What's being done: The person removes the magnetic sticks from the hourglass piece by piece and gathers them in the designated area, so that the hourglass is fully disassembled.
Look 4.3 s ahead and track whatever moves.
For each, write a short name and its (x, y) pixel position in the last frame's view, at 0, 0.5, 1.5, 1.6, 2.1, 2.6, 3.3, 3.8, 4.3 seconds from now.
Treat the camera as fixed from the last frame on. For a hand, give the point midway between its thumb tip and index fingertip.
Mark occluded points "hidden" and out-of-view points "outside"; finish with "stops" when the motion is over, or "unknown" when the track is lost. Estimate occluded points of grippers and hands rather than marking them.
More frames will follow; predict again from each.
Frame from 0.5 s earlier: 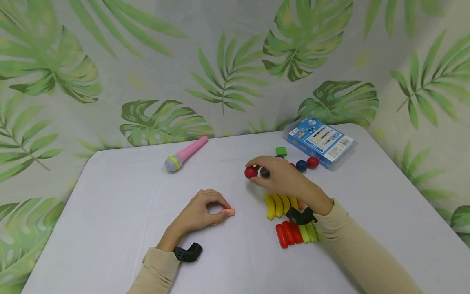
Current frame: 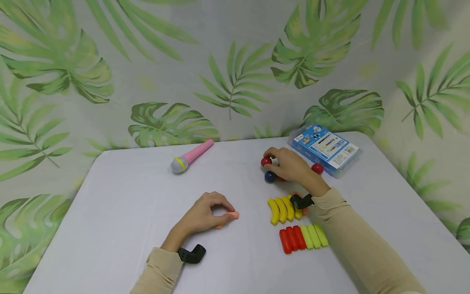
peach curved magnetic stick: (228, 216) (228, 216) (229, 215) (229, 215) (237, 214) (236, 218) (266, 211) (309, 189) (305, 192)
right hand: (268, 162) (269, 164) (237, 214) (237, 215) (247, 212) (242, 216) (271, 211) (311, 191) (314, 195)

